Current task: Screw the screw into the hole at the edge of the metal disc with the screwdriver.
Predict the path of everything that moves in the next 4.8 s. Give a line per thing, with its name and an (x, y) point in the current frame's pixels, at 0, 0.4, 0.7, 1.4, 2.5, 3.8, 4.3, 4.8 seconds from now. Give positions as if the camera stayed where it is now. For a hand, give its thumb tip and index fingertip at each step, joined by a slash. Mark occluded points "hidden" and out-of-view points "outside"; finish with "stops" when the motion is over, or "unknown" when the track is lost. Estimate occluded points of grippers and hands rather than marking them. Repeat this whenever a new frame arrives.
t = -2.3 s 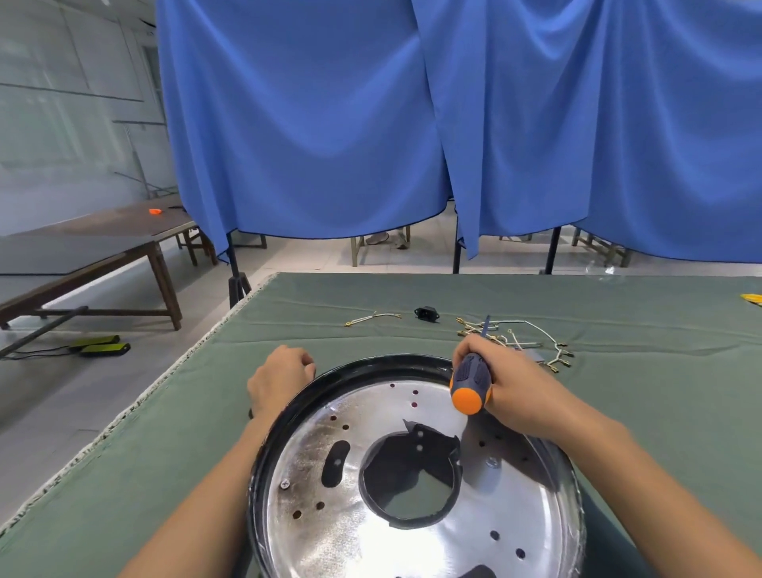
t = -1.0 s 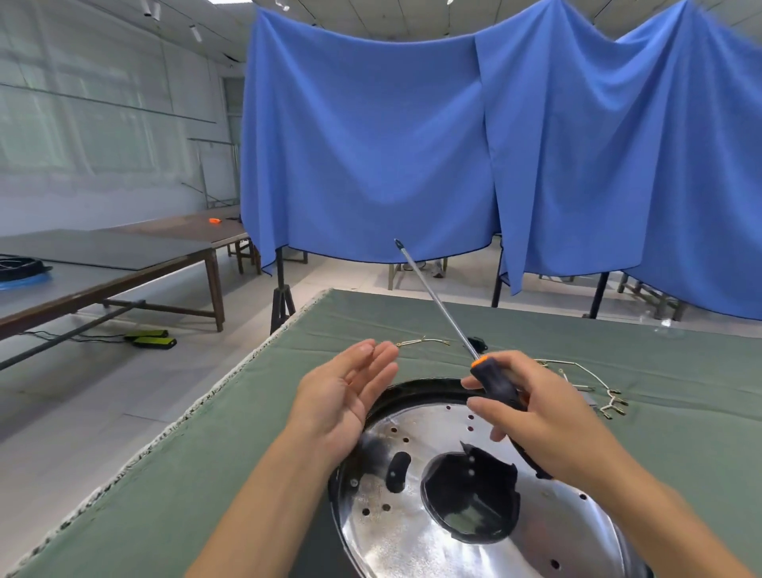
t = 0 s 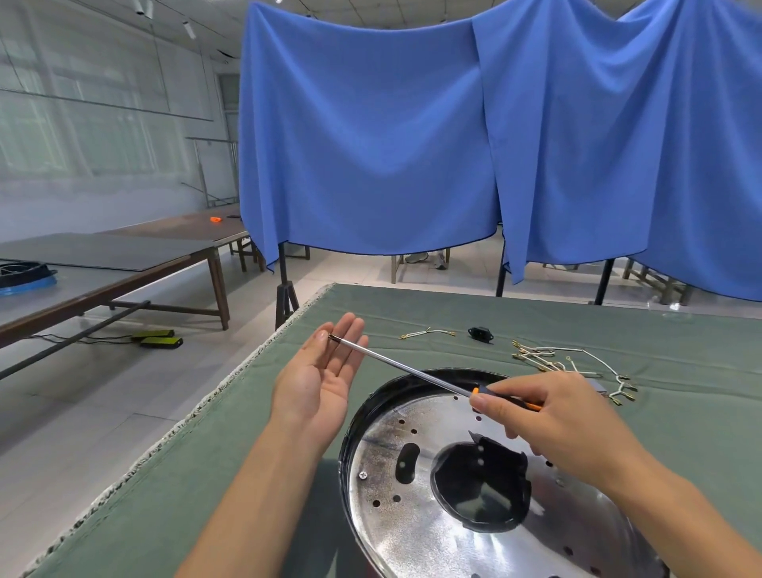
black and orange screwdriver: (476, 393) (479, 397) (479, 402) (480, 405) (483, 396) (571, 350) (543, 316) (568, 327)
round metal disc with red base: (488, 489) (488, 489) (488, 489) (488, 489) (488, 489) (474, 490) (524, 526) (530, 549)
small dark screw: (331, 337) (334, 343) (335, 349) (339, 341) (398, 295) (463, 331) (417, 340) (403, 420)
left hand: (328, 332)/(339, 324) (328, 337)/(341, 329) (328, 342)/(340, 336) (332, 334)/(346, 333) (435, 331)/(446, 348) (422, 374)/(422, 401) (391, 445)/(407, 468) (403, 413)/(409, 452)
right hand: (482, 399)/(466, 394) (486, 397)/(471, 399) (486, 396)/(477, 415) (483, 395)/(478, 420) (489, 394)/(471, 340) (535, 352)/(533, 333) (510, 313)/(503, 308) (550, 292)/(537, 330)

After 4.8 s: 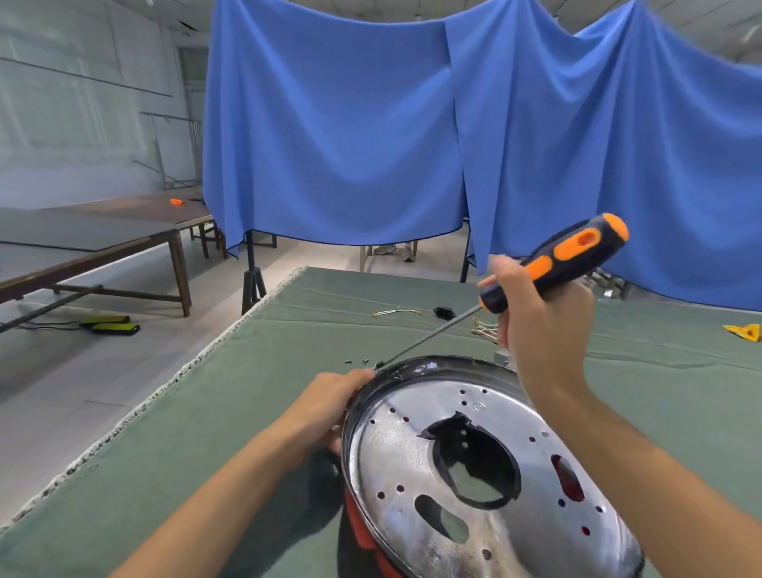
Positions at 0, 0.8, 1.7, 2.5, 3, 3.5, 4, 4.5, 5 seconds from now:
black and orange screwdriver: (512, 287) (503, 268) (537, 280) (519, 291) (507, 299) (474, 276) (430, 267) (403, 264) (403, 264)
round metal disc with red base: (479, 470) (475, 465) (483, 468) (486, 468) (485, 469) (484, 466) (483, 460) (482, 466) (474, 453)
small dark screw: (380, 365) (367, 360) (390, 370) (389, 405) (385, 417) (382, 421) (373, 421) stops
left hand: (377, 369)/(381, 403) (366, 375)/(366, 404) (376, 371)/(376, 399) (381, 373)/(362, 415) (379, 376)/(360, 417) (379, 376)/(362, 415) (376, 376)/(362, 418) (374, 374)/(368, 418) (377, 374)/(385, 370)
right hand: (499, 258)/(489, 292) (498, 240)/(474, 274) (535, 249)/(504, 278) (513, 261)/(489, 295) (504, 267)/(486, 304) (459, 251)/(453, 292) (412, 239)/(444, 282) (388, 248)/(373, 252) (343, 244)/(392, 253)

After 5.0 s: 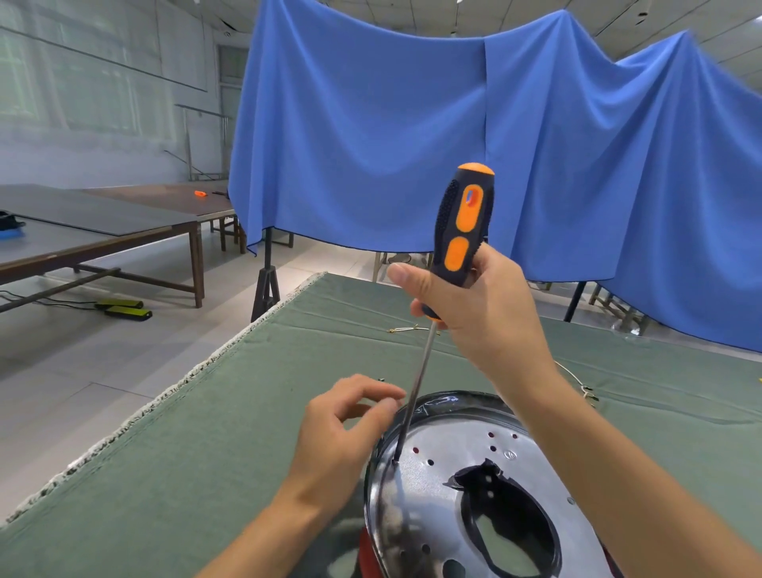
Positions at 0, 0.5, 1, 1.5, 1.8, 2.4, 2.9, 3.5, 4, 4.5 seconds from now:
black and orange screwdriver: (443, 292) (434, 287) (440, 294) (429, 298) (433, 305) (433, 304) (448, 308) (454, 307) (443, 306) (443, 304)
small dark screw: (395, 464) (389, 461) (385, 463) (383, 463) (379, 466) (379, 466) hidden hidden hidden (383, 468)
left hand: (401, 406)/(409, 401) (409, 406)/(425, 409) (414, 413)/(429, 423) (417, 416)/(428, 421) (423, 425)/(425, 422) (421, 422)/(422, 421) (421, 423)/(431, 418) (416, 426)/(422, 439) (412, 427)/(419, 438) (389, 425)/(420, 440)
right hand: (382, 264)/(430, 278) (437, 259)/(425, 256) (413, 258)/(419, 256) (414, 257)/(416, 250) (398, 271)/(426, 263) (391, 259)/(435, 253) (405, 247)/(458, 242) (411, 233)/(446, 247) (420, 238)/(441, 240) (416, 238)/(447, 236)

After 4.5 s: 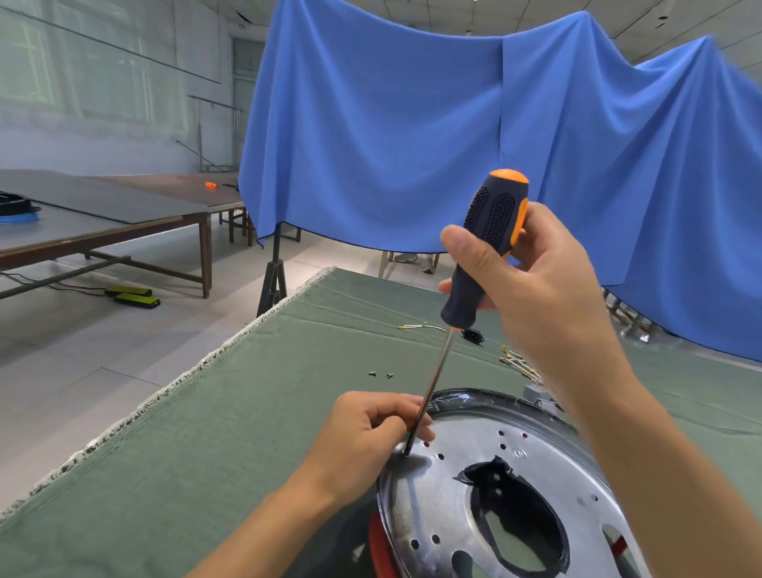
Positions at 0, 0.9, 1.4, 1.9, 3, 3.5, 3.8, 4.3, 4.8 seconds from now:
black and orange screwdriver: (464, 300) (472, 305) (466, 303) (475, 301) (536, 298) (542, 347) (549, 339) (517, 359) (508, 366)
round metal disc with red base: (519, 516) (519, 516) (519, 516) (519, 516) (519, 516) (531, 526) (495, 493) (497, 467) (497, 467)
small dark screw: (405, 455) (405, 455) (405, 455) (406, 454) (403, 420) stops
left hand: (400, 418)/(430, 434) (394, 421)/(429, 437) (398, 424)/(430, 436) (396, 431)/(432, 437) (403, 434)/(419, 426) (396, 426)/(387, 430) (375, 386)/(372, 386) (377, 350)/(380, 365) (395, 374)/(391, 368)
right hand: (441, 234)/(469, 234) (439, 249)/(484, 239) (445, 255)/(474, 239) (460, 238)/(488, 236) (577, 270)/(561, 255) (531, 371)/(546, 354) (547, 382)/(554, 390) (509, 381)/(540, 399) (505, 391)/(531, 410)

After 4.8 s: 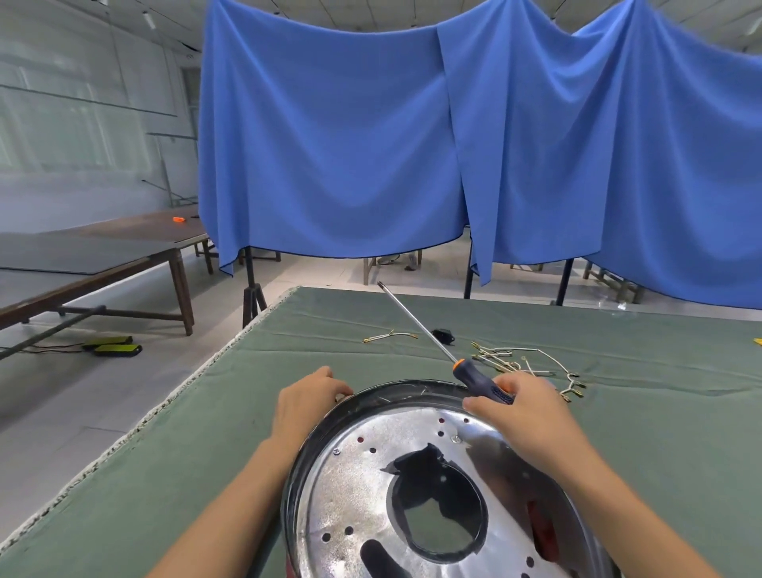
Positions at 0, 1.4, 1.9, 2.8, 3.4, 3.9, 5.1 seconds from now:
black and orange screwdriver: (466, 371) (458, 369) (455, 375) (449, 388) (453, 402) (444, 406) (448, 410)
left hand: (358, 395)/(356, 389) (328, 335)/(334, 337) (332, 331)/(333, 332) (317, 325)/(322, 326) (303, 334)/(311, 334) (302, 332)/(314, 329) (302, 324)/(314, 319)
right hand: (466, 399)/(496, 415) (462, 403)/(470, 399) (462, 410)/(471, 407) (462, 428)/(464, 421) (479, 439)/(465, 422) (466, 439)/(457, 426) (465, 454)/(466, 450)

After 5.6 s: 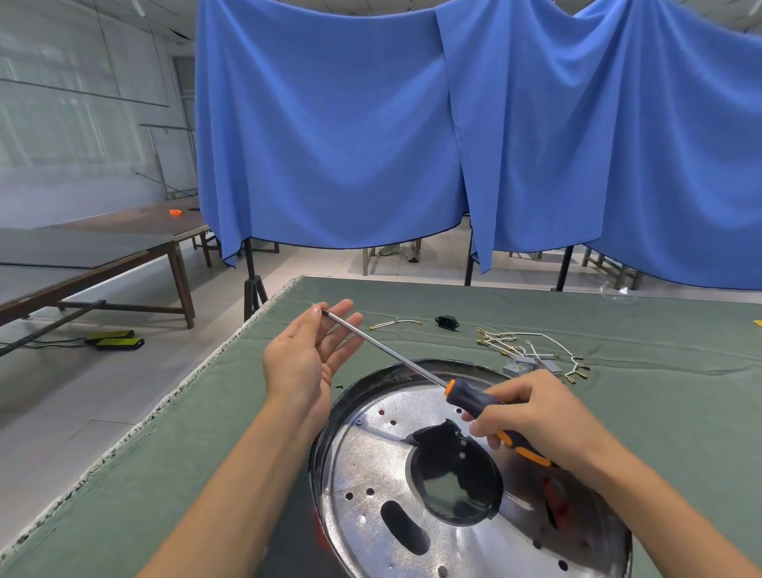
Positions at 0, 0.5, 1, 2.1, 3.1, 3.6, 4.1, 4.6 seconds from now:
black and orange screwdriver: (457, 393) (453, 356) (577, 332) (586, 322) (477, 321) (474, 336) (498, 329) (489, 331)
round metal disc with red base: (460, 474) (460, 474) (460, 474) (469, 495) (491, 461) stops
small dark screw: (323, 311) (308, 322) (398, 321) (455, 300) (381, 305) (375, 322) (374, 331) (376, 340)
left hand: (318, 308)/(333, 305) (365, 322)/(381, 331) (424, 313)/(453, 343) (414, 379)/(410, 390) (379, 391)/(387, 409) (384, 385)/(382, 423) (382, 395)/(381, 429) (386, 400)/(392, 424)
right hand: (473, 431)/(477, 436) (521, 361)/(466, 363) (537, 316)/(528, 310) (543, 314)/(544, 295) (446, 314)/(444, 298) (439, 334)/(435, 316) (461, 324)/(455, 313) (454, 326)/(450, 324)

